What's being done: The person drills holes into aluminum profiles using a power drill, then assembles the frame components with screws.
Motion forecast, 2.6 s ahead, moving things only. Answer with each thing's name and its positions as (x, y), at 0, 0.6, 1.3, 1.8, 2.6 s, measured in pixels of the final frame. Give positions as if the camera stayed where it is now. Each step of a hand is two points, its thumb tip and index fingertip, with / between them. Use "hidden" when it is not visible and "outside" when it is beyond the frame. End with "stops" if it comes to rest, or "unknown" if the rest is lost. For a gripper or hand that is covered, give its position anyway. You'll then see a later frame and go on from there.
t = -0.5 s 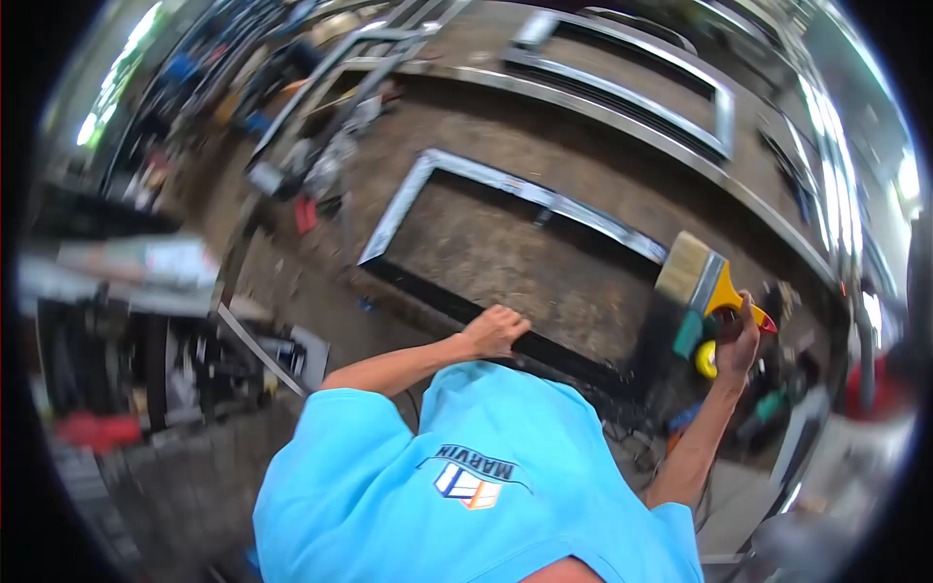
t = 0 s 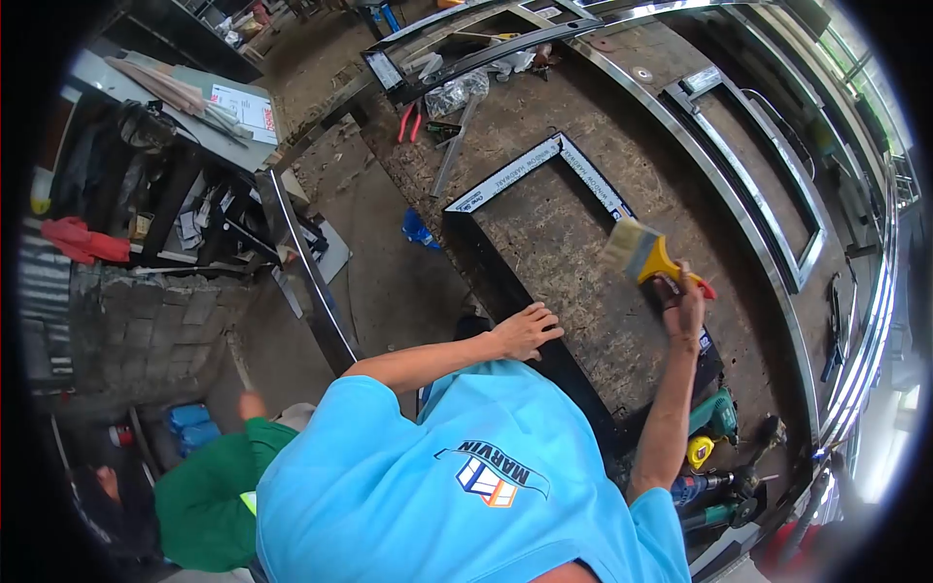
yellow-handled paintbrush: (650, 257) (517, 93) stops
blue and orange power drill: (695, 485) (695, 485) (695, 485) (684, 506) (654, 513)
left hand: (540, 358)/(560, 333) (506, 308)/(520, 308) (511, 309)/(537, 297) (518, 321)/(547, 312) (526, 329)/(556, 320)
right hand: (683, 267)/(676, 261) (497, 241)/(504, 233) (549, 487)/(561, 504) (622, 510)/(658, 513) (544, 567)/(603, 554)

